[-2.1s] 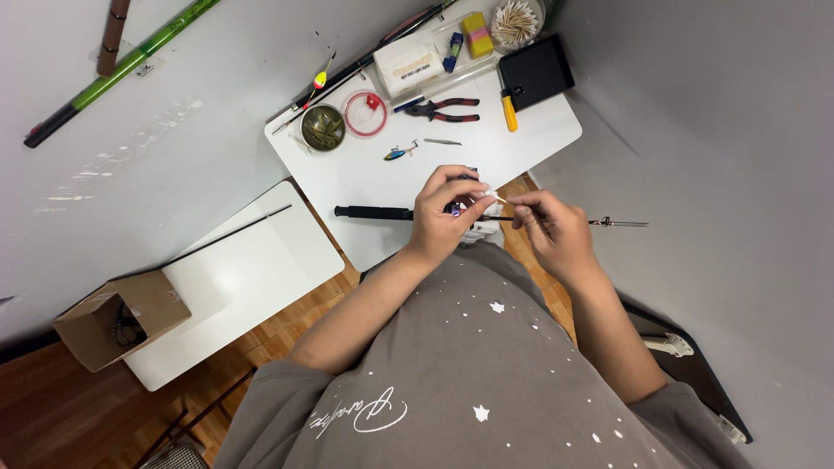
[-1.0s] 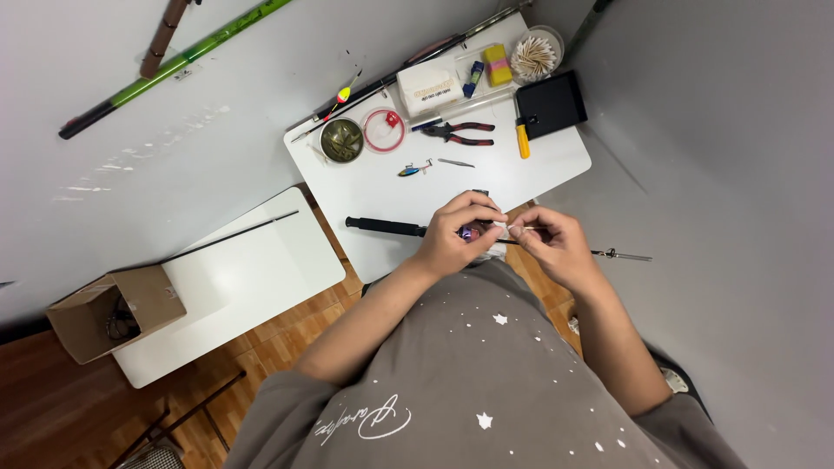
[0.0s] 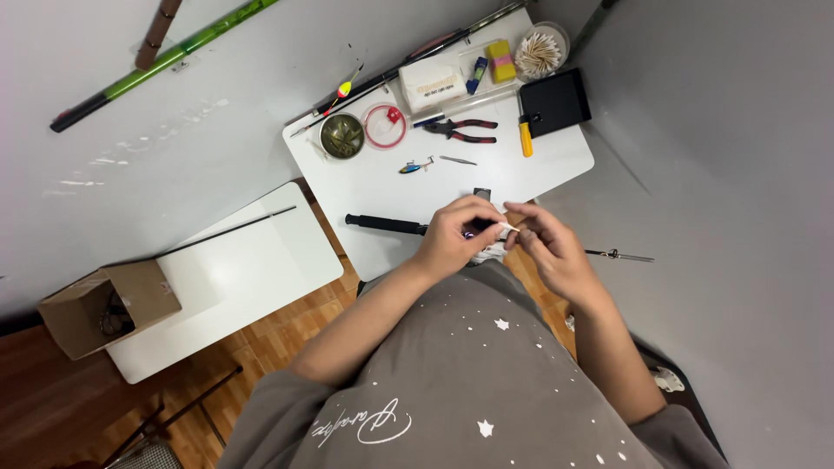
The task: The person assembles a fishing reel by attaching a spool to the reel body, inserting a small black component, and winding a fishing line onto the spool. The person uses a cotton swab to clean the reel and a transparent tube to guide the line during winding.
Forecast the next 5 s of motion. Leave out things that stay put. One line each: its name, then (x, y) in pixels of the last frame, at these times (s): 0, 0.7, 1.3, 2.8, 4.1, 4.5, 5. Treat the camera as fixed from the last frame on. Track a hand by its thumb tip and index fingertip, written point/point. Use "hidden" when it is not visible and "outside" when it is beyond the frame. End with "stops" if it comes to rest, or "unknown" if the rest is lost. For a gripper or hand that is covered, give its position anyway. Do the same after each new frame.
cotton swab: (516, 231) (528, 207) (531, 211) (530, 209) (534, 200) (519, 209) (520, 213)
small black reel knob: (480, 227) (490, 209) (497, 216) (493, 211) (504, 204) (496, 211) (497, 209)
left hand: (498, 230)/(501, 218) (491, 224)/(493, 190) (498, 231)/(501, 200) (500, 228)/(493, 200) (502, 219)/(508, 188) (499, 223)/(505, 195) (500, 226)/(509, 201)
right hand: (521, 230)/(505, 209) (522, 208)/(527, 204) (523, 217)/(526, 213) (521, 215)/(529, 211) (526, 198)/(528, 196) (516, 206)/(515, 202) (519, 215)/(519, 212)

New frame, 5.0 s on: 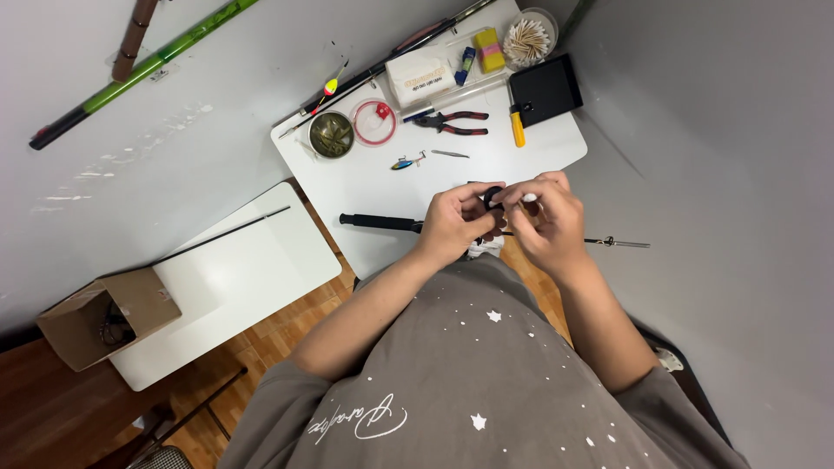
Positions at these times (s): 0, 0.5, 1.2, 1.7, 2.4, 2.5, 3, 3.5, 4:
cotton swab: (515, 201) (525, 196) (530, 199) (546, 197) (536, 202) (532, 207) (541, 199) (529, 202) (507, 183)
small black reel knob: (493, 198) (489, 194) (493, 200) (498, 202) (495, 204) (491, 199) (495, 205) (484, 204) (440, 196)
left hand: (496, 215)/(503, 189) (496, 212)/(495, 182) (502, 219)/(496, 188) (506, 221)/(504, 191) (507, 223)/(498, 190) (503, 220)/(492, 186) (505, 225)/(496, 191) (497, 224)/(482, 192) (454, 210)/(443, 188)
right hand: (514, 202)/(513, 199) (519, 198)/(523, 195) (523, 198)/(530, 196) (538, 198)/(547, 200) (528, 201)/(534, 204) (525, 210)/(529, 209) (530, 199)/(541, 199) (518, 204)/(525, 202) (502, 186)/(510, 179)

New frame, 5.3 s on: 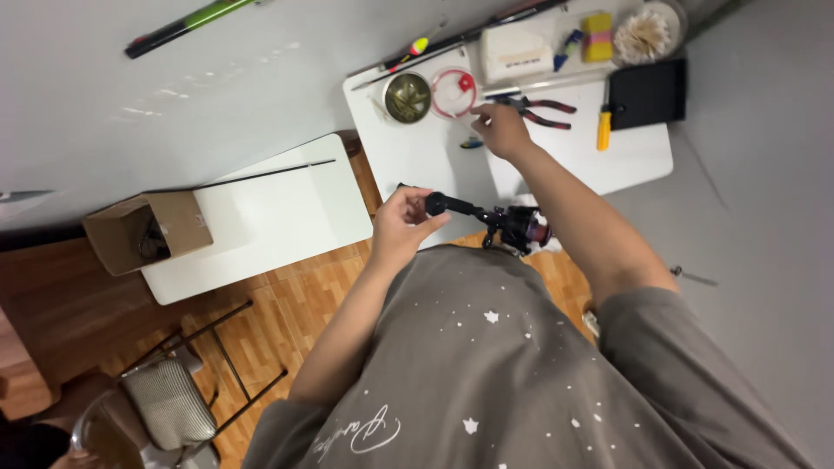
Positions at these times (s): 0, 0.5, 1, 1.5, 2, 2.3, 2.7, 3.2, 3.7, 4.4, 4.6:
cotton swab: (469, 120) (487, 124) stops
small black reel knob: (435, 203) (564, 217) (594, 240) (572, 241) (570, 239) (568, 240) (570, 238) (572, 239) (563, 236) stops
left hand: (446, 217)/(433, 197) (552, 234)/(571, 203) (554, 242)/(569, 206) (552, 248)/(569, 213) stops
right hand: (474, 125)/(472, 112) (553, 232)/(574, 194) (585, 256)/(598, 221) (570, 254)/(580, 219) (566, 254)/(580, 219) (564, 254)/(576, 225) (565, 252)/(578, 225) (565, 252)/(575, 228) (566, 242)/(571, 230) (575, 228)/(569, 233) (574, 226)/(567, 232)

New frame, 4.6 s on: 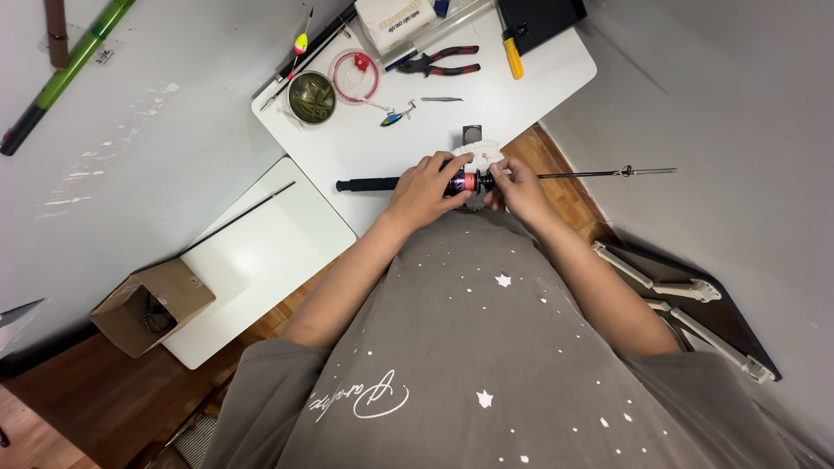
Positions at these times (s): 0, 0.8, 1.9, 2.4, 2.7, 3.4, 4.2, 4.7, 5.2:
right hand: (493, 166)/(492, 174) (488, 191)/(487, 176) (486, 191)/(487, 179) (484, 185)/(490, 190) (484, 173)/(487, 193) (483, 182)/(490, 191) (485, 193)/(486, 181) (483, 181)/(489, 191) (484, 176)/(487, 188)

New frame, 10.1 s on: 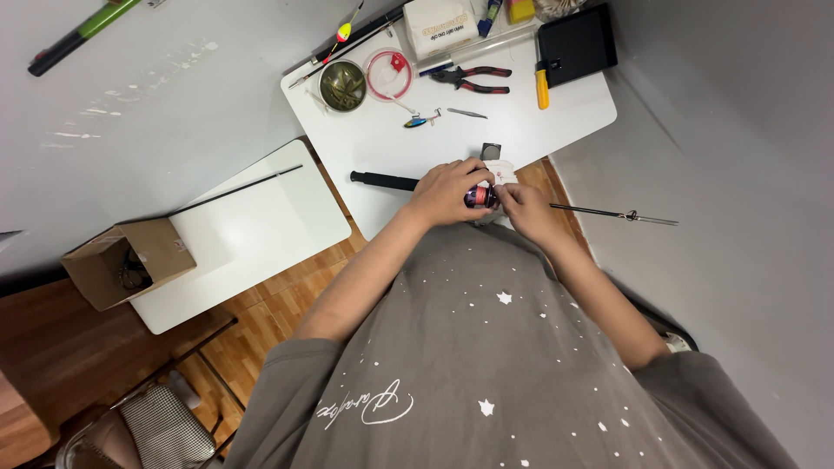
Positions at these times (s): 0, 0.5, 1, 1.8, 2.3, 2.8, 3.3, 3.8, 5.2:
transparent plastic tube: (477, 50) (477, 50) (477, 50) (485, 31) (489, 42) (454, 41) (470, 114) (481, 108) (492, 104)
left hand: (487, 214)/(489, 184) (488, 205)/(488, 176) (425, 74)/(430, 55) (424, 72)/(432, 54) (425, 83)/(433, 63) (427, 118)/(419, 104) (451, 180)/(446, 169) (455, 178)/(449, 171) (466, 177)/(454, 172)
right hand: (498, 189)/(499, 204) (518, 197)/(508, 216) (561, 219)/(548, 231) (560, 236)/(549, 246) (551, 241)/(543, 250) (491, 223)/(486, 206) (488, 205)/(484, 206) (501, 218)/(497, 220) (522, 174)/(520, 177)

